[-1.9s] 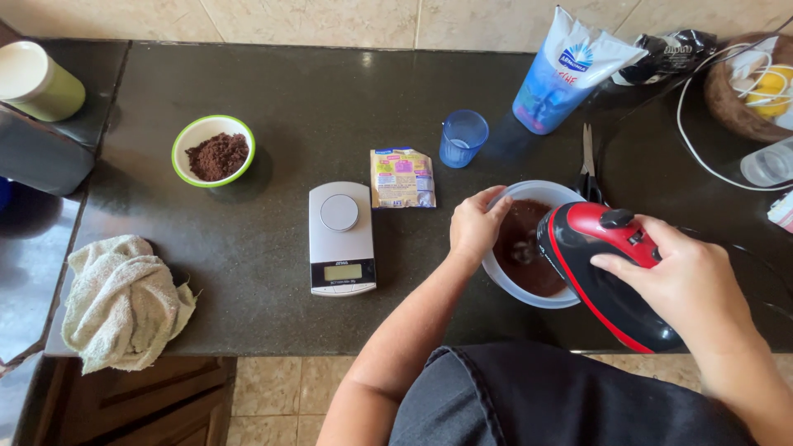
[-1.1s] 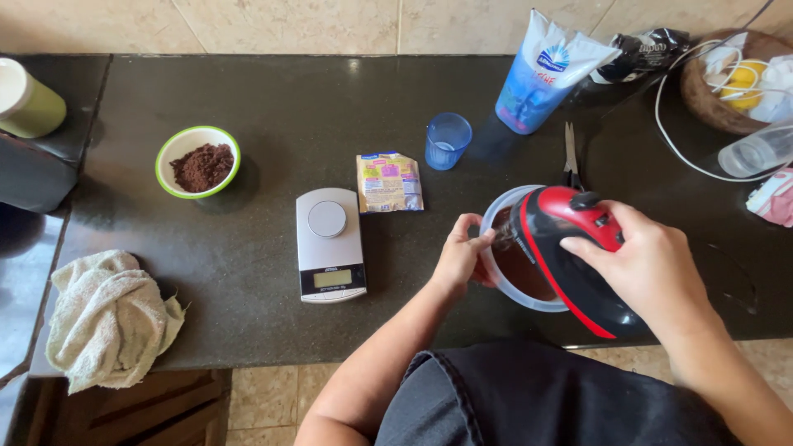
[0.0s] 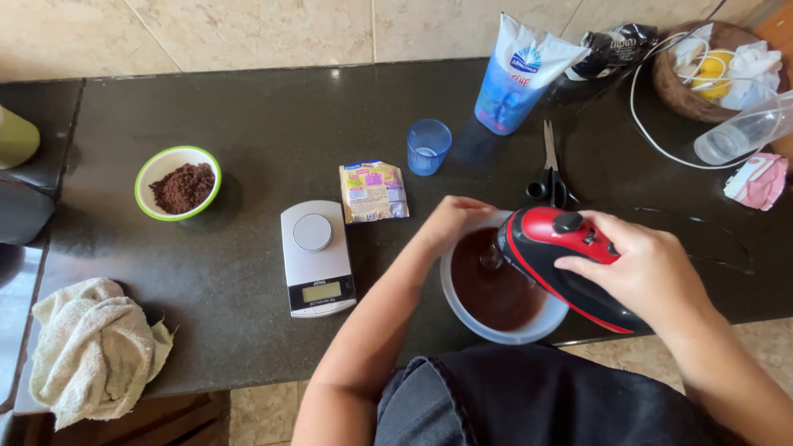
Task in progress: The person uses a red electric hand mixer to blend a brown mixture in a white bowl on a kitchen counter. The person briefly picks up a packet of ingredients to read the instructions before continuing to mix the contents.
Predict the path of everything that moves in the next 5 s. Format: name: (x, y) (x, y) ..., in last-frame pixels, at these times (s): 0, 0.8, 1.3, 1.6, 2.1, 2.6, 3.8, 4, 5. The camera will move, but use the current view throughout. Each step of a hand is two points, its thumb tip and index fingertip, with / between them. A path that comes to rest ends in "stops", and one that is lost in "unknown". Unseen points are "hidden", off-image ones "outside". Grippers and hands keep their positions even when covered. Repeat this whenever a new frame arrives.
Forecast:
red and black electric hand mixer: (564, 263) (551, 266) (540, 278) (558, 263) (554, 286) (554, 274) (579, 281) (578, 284) (573, 286)
white plastic mixing bowl: (504, 278) (501, 230) (503, 253) (505, 258) (521, 274) (526, 280) (501, 254) stops
left hand: (492, 214)/(498, 213) (449, 214)/(439, 198) (456, 256)/(445, 260) (461, 267)/(448, 273) (475, 271)/(463, 274) (477, 274)/(465, 277) (457, 266)/(447, 272) stops
right hand: (563, 267)/(580, 216) (546, 270)/(563, 220) (538, 289)/(553, 234) (554, 269)/(576, 218) (557, 301)/(569, 242) (560, 291)/(570, 232) (575, 288)/(594, 233) (569, 287)/(593, 226) (568, 291)/(587, 236)

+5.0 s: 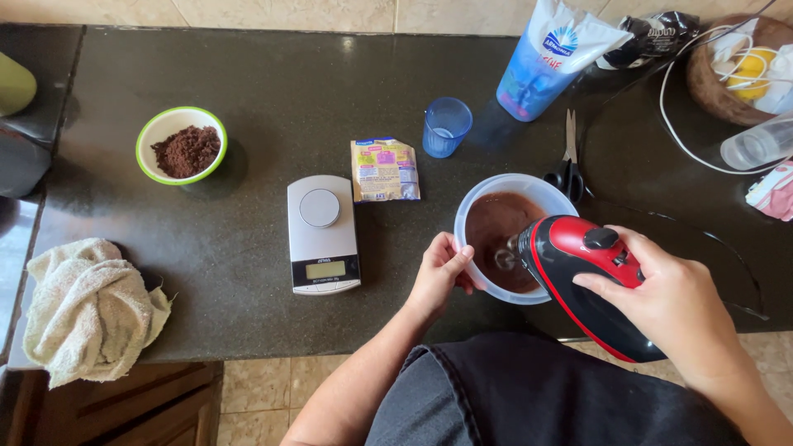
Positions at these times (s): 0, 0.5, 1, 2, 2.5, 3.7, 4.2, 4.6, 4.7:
red and black electric hand mixer: (590, 281) (576, 256) (567, 246) (570, 242) (568, 249) (581, 223) (591, 233) (558, 217) (558, 216)
white plastic mixing bowl: (517, 238) (516, 239) (515, 238) (515, 237) (515, 238) (505, 217) stops
left hand: (471, 248)/(459, 254) (472, 247)/(460, 253) (470, 247)/(459, 253) (469, 247)/(459, 252) (469, 247)/(459, 252) (473, 170)/(474, 174) stops
right hand: (584, 286)/(609, 231) (567, 259)/(590, 207) (557, 244)/(583, 195) (561, 241)/(586, 193) (557, 248)/(579, 199) (566, 226)/(595, 180) (580, 240)/(600, 187) (544, 223)/(567, 171) (542, 222)/(565, 169)

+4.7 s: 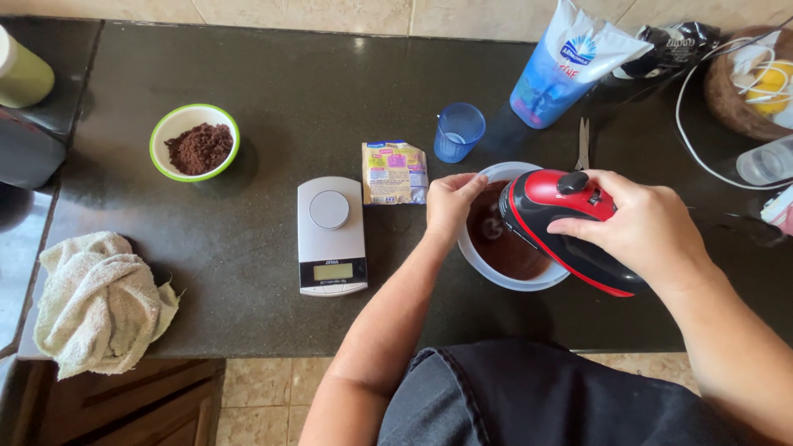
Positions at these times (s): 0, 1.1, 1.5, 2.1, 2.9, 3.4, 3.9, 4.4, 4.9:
red and black electric hand mixer: (570, 228) (568, 230) (568, 245) (587, 261) (595, 268) stops
beige printed dessert mix packet: (395, 173) (395, 173) (395, 173) (402, 172) (466, 151) (481, 167) stops
left hand: (486, 179)/(485, 179) (484, 178)/(484, 179) (476, 170)/(476, 180) (366, 163)/(367, 165) (412, 157)/(405, 169) (433, 167)/(425, 179) stops
right hand: (554, 233)/(579, 180) (552, 234)/(577, 186) (552, 253)/(583, 198) (575, 261)/(605, 213) (582, 261)/(619, 215) stops

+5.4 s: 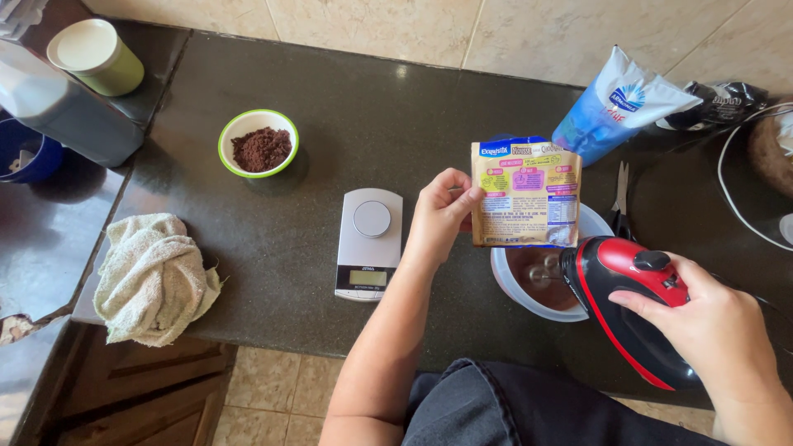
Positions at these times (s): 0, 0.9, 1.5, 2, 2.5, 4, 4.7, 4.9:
red and black electric hand mixer: (634, 305) (634, 306) (631, 304) (622, 295) (619, 295) (624, 266) (632, 272) (627, 295)
beige printed dessert mix packet: (525, 193) (525, 194) (524, 193) (504, 185) (497, 183) (437, 178) stops
left hand: (480, 188)/(469, 199) (480, 189)/(470, 200) (477, 189)/(467, 199) (462, 184)/(453, 193) (457, 182)/(448, 192) (516, 197)/(502, 214) (496, 228)/(491, 223) (499, 257)/(488, 250)
right hand: (616, 302)/(658, 262) (616, 303)/(656, 263) (675, 268)/(653, 260) (670, 258)/(650, 246) (658, 257)/(653, 247) (609, 265)/(643, 225) (618, 277)/(650, 228) (620, 302)/(643, 249)

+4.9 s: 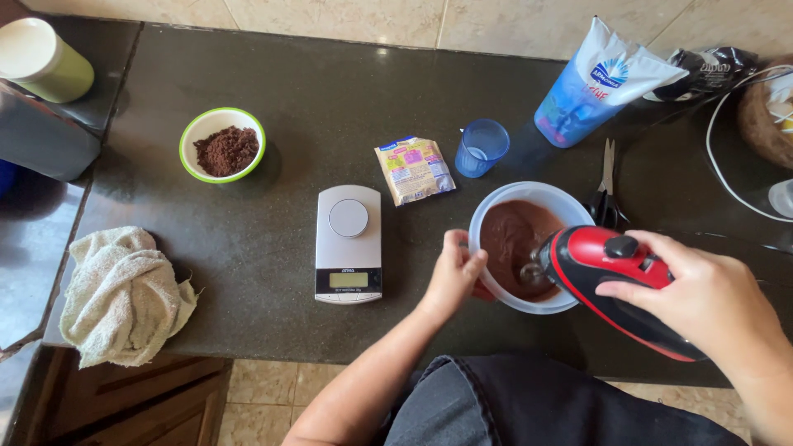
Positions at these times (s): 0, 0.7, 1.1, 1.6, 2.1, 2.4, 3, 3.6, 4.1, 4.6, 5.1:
red and black electric hand mixer: (615, 287) (621, 276) (619, 311) (631, 296) (589, 278) (592, 280) (594, 281) (601, 287) (641, 277) (608, 281) (612, 268)
white plastic mixing bowl: (532, 247) (543, 265) (545, 266) (542, 264) (549, 258) (549, 257) (553, 264) stops
left hand: (484, 251)/(472, 243) (500, 271)/(483, 275) (501, 271)/(484, 275) (502, 270)/(483, 276) (528, 320)/(533, 334) (517, 304)/(521, 305) (517, 301)/(519, 299) (513, 273)/(487, 272) (513, 273)/(493, 271) stops
right hand: (607, 295)/(630, 238) (603, 279)/(640, 230) (612, 321)/(631, 260) (627, 298)/(653, 238) (586, 287)/(607, 228) (589, 291)/(611, 230) (591, 290)/(613, 232) (598, 294)/(619, 238) (633, 279)/(667, 227) (604, 283)/(622, 230) (608, 272)/(635, 218)

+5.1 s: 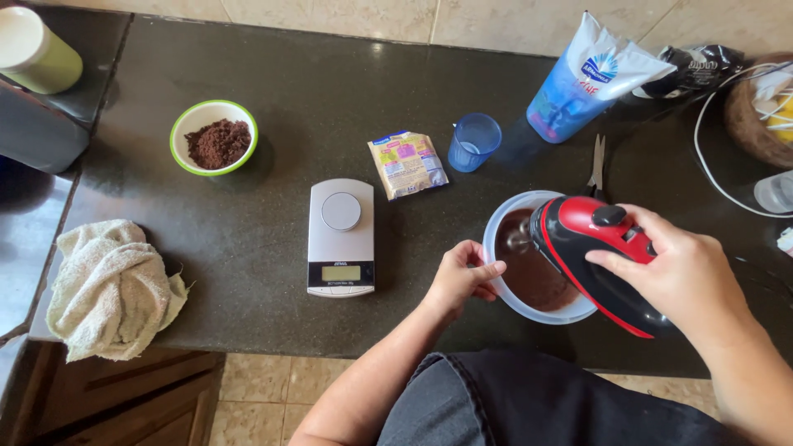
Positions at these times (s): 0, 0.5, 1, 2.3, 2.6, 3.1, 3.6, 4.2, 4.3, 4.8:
red and black electric hand mixer: (600, 259) (605, 264) (605, 276) (627, 283) (635, 291) (639, 287) (597, 260) (592, 294) (578, 271) (599, 296)
left hand: (505, 264)/(484, 263) (504, 264)/(485, 262) (505, 266)/(484, 262) (499, 263)/(484, 266) (494, 273)/(482, 270) (492, 267)/(483, 258) (509, 215)/(507, 211) (510, 224)/(515, 218) (504, 227)/(505, 220) (493, 262)/(474, 262)
right hand: (596, 262)/(622, 209) (648, 223)/(622, 220) (597, 286)/(617, 233) (621, 290)/(635, 230) (631, 300)/(642, 235) (629, 296)/(637, 233) (590, 267)/(613, 209) (583, 307)/(613, 251) (571, 285)/(603, 228) (592, 308)/(616, 251)

